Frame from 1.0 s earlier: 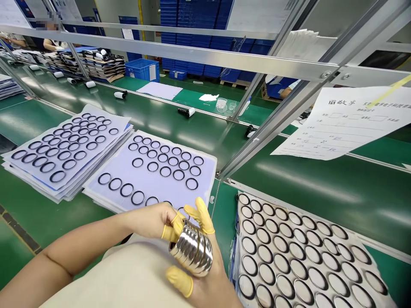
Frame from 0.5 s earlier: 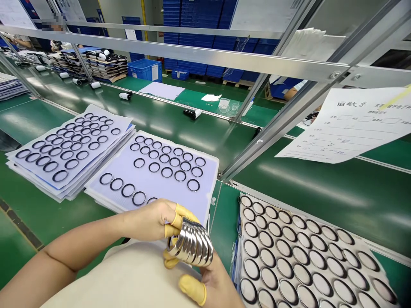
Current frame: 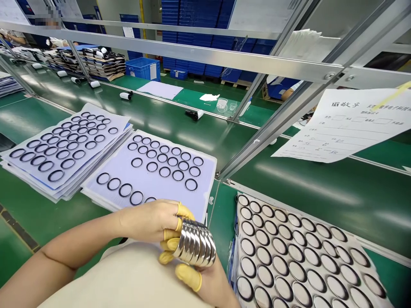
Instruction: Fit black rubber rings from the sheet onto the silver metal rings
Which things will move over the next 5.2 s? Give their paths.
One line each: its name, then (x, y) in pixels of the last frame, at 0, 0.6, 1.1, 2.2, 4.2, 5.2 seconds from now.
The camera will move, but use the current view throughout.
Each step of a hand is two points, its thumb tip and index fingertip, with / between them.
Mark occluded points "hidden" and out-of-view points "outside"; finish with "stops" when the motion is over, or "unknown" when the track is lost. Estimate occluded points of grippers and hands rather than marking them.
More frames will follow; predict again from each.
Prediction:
stack of silver metal rings: (195, 244) (193, 241) (202, 253) (192, 244) (195, 240) (203, 248)
left hand: (183, 231)/(185, 240) (179, 270)/(172, 275) (185, 240)/(189, 270) (182, 228)/(192, 240) (185, 227)/(191, 242) (188, 264)/(180, 279)
right hand: (179, 273)/(165, 250) (172, 280)/(165, 252) outside/(192, 214) (182, 279)/(166, 267) (184, 267)/(174, 253) (188, 300)/(180, 227)

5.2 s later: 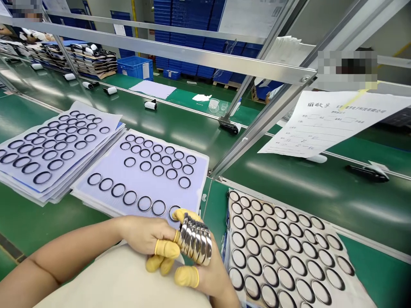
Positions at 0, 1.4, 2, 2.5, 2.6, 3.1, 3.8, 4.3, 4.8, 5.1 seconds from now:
stack of silver metal rings: (195, 240) (140, 202) (114, 169) (133, 172) (132, 173) (110, 167) (141, 172) (119, 167) (127, 171) (141, 175)
left hand: (180, 255)/(174, 271) (133, 202)/(142, 205) (98, 167)/(102, 165) (113, 163)/(116, 163) (110, 162)/(114, 160) (96, 165)/(101, 163) (123, 163)/(123, 163) (110, 151)/(114, 149) (108, 171)/(112, 169) (120, 177)/(122, 176)
right hand: (180, 287)/(173, 222) (128, 215)/(133, 212) (110, 172)/(115, 175) (126, 177)/(129, 175) (126, 177)/(128, 175) (107, 172)/(107, 171) (132, 176)/(140, 176) (115, 172)/(116, 170) (123, 175)/(125, 174) (133, 179)/(136, 178)

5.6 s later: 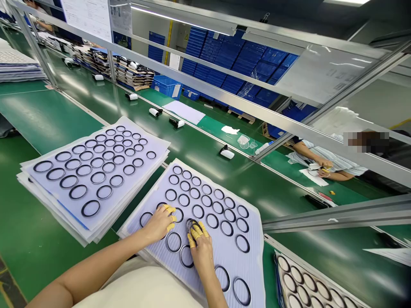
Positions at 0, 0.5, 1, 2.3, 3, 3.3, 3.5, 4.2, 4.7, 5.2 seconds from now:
stack of silver metal rings: (193, 228) (221, 242) (241, 263) hidden hidden hidden hidden hidden hidden hidden
stack of silver metal rings: hidden hidden hidden (226, 289) (229, 280) (226, 275) (233, 281) (231, 292) (236, 281) (217, 270)
small bunch of silver rings: hidden hidden hidden (205, 271) (165, 218) (161, 230) (160, 227) (192, 265) (187, 238) (173, 233)
left hand: (172, 224)/(177, 221) (170, 223)/(176, 222) (159, 222)/(163, 220) (196, 254)/(195, 262) (161, 229)/(170, 223) (158, 238)/(166, 236) (160, 235)/(161, 237) (190, 240)/(190, 246) (182, 237)/(189, 234) (173, 243)/(173, 247)
right hand: (192, 234)/(189, 229) (212, 247)/(212, 242) (239, 266)/(238, 261) (242, 298)/(233, 293) (227, 292)/(226, 287) (226, 285)/(225, 285) (242, 287)/(233, 292) (247, 299)/(238, 297) (228, 289)/(222, 280) (220, 276)/(213, 276)

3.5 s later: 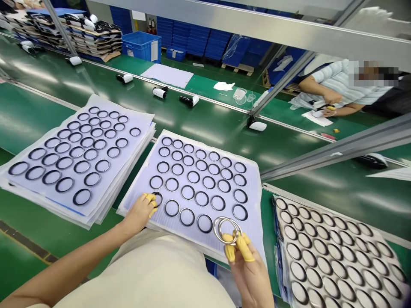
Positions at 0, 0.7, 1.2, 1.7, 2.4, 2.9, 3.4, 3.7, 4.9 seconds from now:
stack of silver metal rings: (227, 230) (222, 242) (230, 230) (214, 224) (223, 231) (195, 224) (208, 224) (211, 243) outside
small bunch of silver rings: (155, 199) (176, 228) (171, 204) (168, 202) (184, 226) (178, 227) (179, 234) hidden hidden
left hand: (157, 207)/(158, 208) (171, 205)/(173, 211) (166, 205)/(174, 200) (169, 211)/(170, 214) (178, 210)/(176, 218) (173, 210)/(172, 220) (177, 213)/(183, 218) (214, 273)/(218, 247) outside/(309, 272)
right hand: (236, 233)/(229, 239) (237, 245)/(230, 244) (222, 238)/(217, 231) (215, 229)/(210, 229) (227, 236)/(219, 230) (187, 224)/(188, 228) (214, 225)/(208, 222) (223, 244)/(210, 238) outside

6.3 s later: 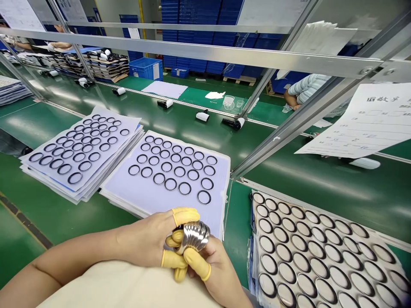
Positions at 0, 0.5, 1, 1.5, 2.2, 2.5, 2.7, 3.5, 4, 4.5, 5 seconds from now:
stack of silver metal rings: (193, 237) (193, 240) (181, 226) (184, 227) (193, 238) (198, 240) (201, 243) (203, 252) (194, 243) (196, 239) (194, 219)
silver and black ring: hidden hidden (241, 218) (230, 221) (234, 217) stops
left hand: (186, 267)/(196, 236) (188, 267)/(196, 235) (186, 252)/(192, 211) (190, 255)/(195, 213) (188, 259)/(202, 223) (183, 262)/(208, 218) (179, 277)/(206, 215) (177, 245)/(186, 218) (181, 254)/(194, 286) (190, 255)/(209, 276) (189, 216)/(191, 239)
right hand: (183, 251)/(175, 259) (185, 254)/(179, 276) (234, 230)/(229, 225) (239, 226)/(234, 230) (184, 256)/(177, 279) (177, 256)/(171, 256) (179, 255)/(172, 243) (192, 256)/(178, 251) (197, 243)/(191, 266) (182, 265)/(172, 251) (194, 238)/(190, 216)

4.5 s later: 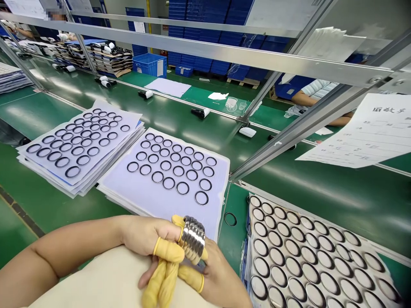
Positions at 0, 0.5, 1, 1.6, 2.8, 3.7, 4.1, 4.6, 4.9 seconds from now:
stack of silver metal rings: (192, 240) (192, 219) (195, 228) (209, 246) (200, 239) (189, 226) (192, 228) (212, 229) (211, 228)
silver and black ring: hidden hidden hidden hidden hidden (247, 220) (239, 226) (229, 234) (229, 234)
left hand: (187, 256)/(204, 278) (187, 216)/(187, 240) (190, 229)/(200, 254) (198, 227)/(207, 280) (198, 237)/(194, 254) (199, 235)/(202, 239) (205, 236)/(208, 243) (204, 233)/(208, 239) (199, 228)/(198, 236)
right hand: (177, 265)/(168, 251) (190, 239)/(187, 217) (214, 261)/(195, 231) outside/(199, 225) (215, 260)/(203, 253) (246, 230)/(246, 230) (237, 225)/(234, 228) (207, 242)/(203, 250) (210, 240)/(208, 259)

